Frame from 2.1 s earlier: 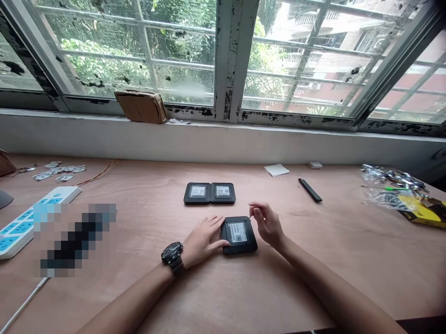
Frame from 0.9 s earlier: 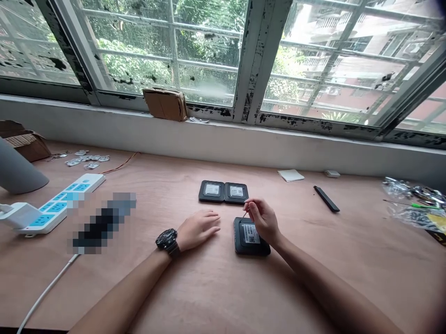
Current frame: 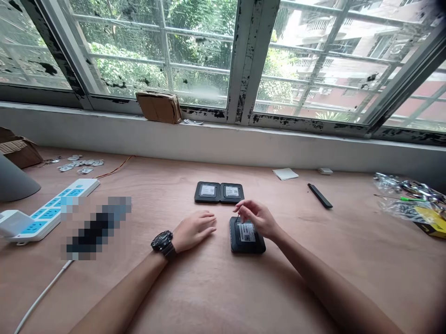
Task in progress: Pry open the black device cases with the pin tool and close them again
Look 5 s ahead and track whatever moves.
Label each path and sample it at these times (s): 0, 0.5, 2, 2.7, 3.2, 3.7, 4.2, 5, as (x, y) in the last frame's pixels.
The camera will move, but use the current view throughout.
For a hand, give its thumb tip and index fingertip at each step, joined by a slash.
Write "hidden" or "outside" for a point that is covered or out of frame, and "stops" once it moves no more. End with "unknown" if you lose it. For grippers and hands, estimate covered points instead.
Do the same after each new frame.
small red-handled pin screwdriver: (238, 216) hidden (277, 214) stops
black device case with green circuit board: (247, 238) (249, 238) (245, 239) (229, 237) (220, 237) (219, 234) (219, 234) (240, 237)
black case cover with white label: (247, 234) (249, 234) (244, 234) (253, 222) (259, 234) (255, 235) (255, 235) (285, 229)
left hand: (215, 228)/(220, 221) (238, 262)/(237, 213) (241, 259)/(235, 209) (236, 266)/(220, 217) (216, 262)/(213, 216) (204, 261)/(207, 212) (204, 260)/(207, 213) (224, 256)/(227, 214)
right hand: (245, 205)/(239, 204) (267, 215)/(263, 215) (237, 229)/(251, 222) (258, 214)/(259, 215) (276, 230)/(270, 232) (275, 237)/(266, 225) (275, 260)/(267, 218) (291, 225)/(280, 198)

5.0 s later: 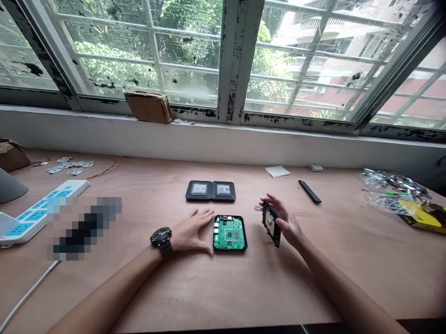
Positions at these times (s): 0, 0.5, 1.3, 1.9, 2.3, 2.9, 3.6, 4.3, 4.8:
small red-handled pin screwdriver: (258, 208) (258, 208) (258, 208) (258, 208) (258, 208) (258, 208) (260, 206) (243, 214) (242, 214)
black device case with green circuit board: (229, 234) (228, 237) (227, 237) (229, 236) (231, 236) (230, 236) (231, 241) stops
black case cover with white label: (271, 224) (227, 231) (226, 232) (228, 231) (230, 231) (229, 232) (231, 236) stops
left hand: (213, 252)/(218, 212) (202, 230)/(203, 210) (202, 229)/(204, 211) (210, 250)/(219, 239) (211, 253)/(225, 247) (210, 253)/(230, 249) (217, 262)/(220, 223) (209, 242)/(211, 216) (207, 238)/(209, 217)
right hand: (276, 220)/(267, 195) (217, 252)/(211, 215) (214, 256)/(209, 218) (234, 261)/(235, 216) unknown

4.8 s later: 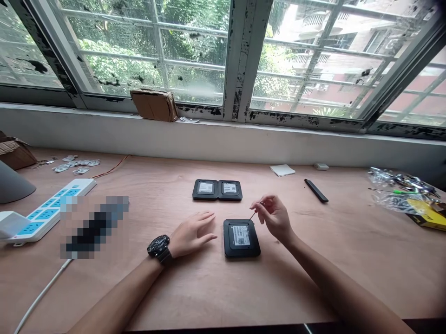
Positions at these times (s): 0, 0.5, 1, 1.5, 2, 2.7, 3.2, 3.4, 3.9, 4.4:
small red-handled pin screwdriver: (254, 213) (231, 214) (229, 217) (263, 206) (276, 214) (276, 214) (276, 214) (276, 214) (264, 212) (267, 214)
black device case with green circuit board: (241, 241) (241, 241) (241, 241) (241, 241) (243, 239) (240, 239) (239, 239) (236, 243) (232, 237) (193, 221)
black case cover with white label: (240, 236) (240, 236) (240, 236) (240, 236) (242, 235) (239, 234) (239, 234) (235, 238) (232, 233) (193, 217)
left hand: (216, 236)/(217, 216) (209, 229)/(212, 216) (209, 228)/(212, 217) (215, 238)/(217, 217) (237, 267)/(234, 214) (232, 261)/(231, 212) (233, 262)/(231, 217) (232, 268)/(227, 227) (238, 256)/(233, 244) (203, 237)/(210, 219)
right hand: (256, 205)/(258, 205) (236, 203)/(234, 207) (235, 209)/(227, 211) (255, 208)/(261, 208) (250, 230)/(248, 220) (232, 234)/(243, 220) (233, 229)/(243, 219) (234, 225)/(234, 218) (265, 214)/(260, 212) (267, 216)/(266, 219)

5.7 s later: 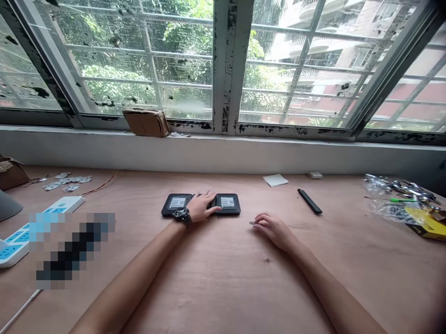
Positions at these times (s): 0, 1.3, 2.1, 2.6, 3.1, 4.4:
small red-handled pin screwdriver: (254, 223) (250, 233) (245, 233) (222, 235) (239, 224) (269, 228)
black device case with green circuit board: (228, 205) (238, 260) (238, 260) (237, 261) (237, 261) (232, 255)
black case cover with white label: (227, 201) (237, 255) (237, 255) (236, 255) (236, 255) (231, 251)
left hand: (220, 209)/(218, 195) (228, 268)/(233, 236) (226, 292)/(225, 236) (214, 273)/(218, 241) (214, 269)/(218, 241) (226, 283)/(224, 233)
right hand: (256, 225)/(256, 227) (259, 223)/(253, 220) (253, 221)/(248, 222) (230, 223)/(225, 226) (244, 215)/(240, 215) (232, 243)/(241, 236)

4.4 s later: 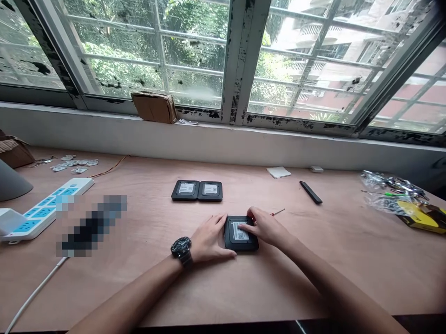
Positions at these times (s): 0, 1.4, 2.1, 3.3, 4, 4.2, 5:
black device case with green circuit board: (241, 236) (241, 238) hidden (216, 230) (216, 229) (223, 232) (234, 237)
black case cover with white label: (240, 232) (240, 233) (243, 225) (251, 232) (252, 231) (261, 229) (234, 232)
right hand: (241, 225)/(249, 220) (232, 219)/(245, 220) (243, 213)/(249, 214) (274, 234)/(267, 225) (265, 251)/(259, 213) (270, 241)/(270, 208) (223, 250)/(217, 216)

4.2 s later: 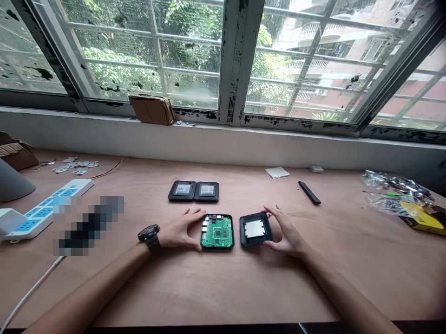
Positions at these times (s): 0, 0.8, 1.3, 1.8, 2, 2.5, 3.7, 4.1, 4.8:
black device case with green circuit board: (217, 232) (228, 237) (226, 236) (226, 236) (226, 236) (226, 236) (228, 234) stops
black case cover with white label: (255, 229) (228, 232) (225, 232) (225, 231) (225, 231) (225, 233) (227, 229) stops
left hand: (202, 250)/(209, 210) (202, 226)/(205, 210) (202, 227)/(205, 212) (202, 227)/(205, 212) (202, 226)/(205, 212) (203, 235)/(206, 215) (216, 249)/(220, 241) (216, 255)/(226, 248) (214, 253)/(231, 247)
right hand: (264, 241)/(265, 207) (216, 250)/(211, 216) (213, 252)/(211, 219) (212, 255)/(210, 218) (213, 255)/(210, 217) (214, 256)/(208, 219) (238, 258)/(235, 215) (233, 255)/(229, 218) (232, 252)/(231, 219)

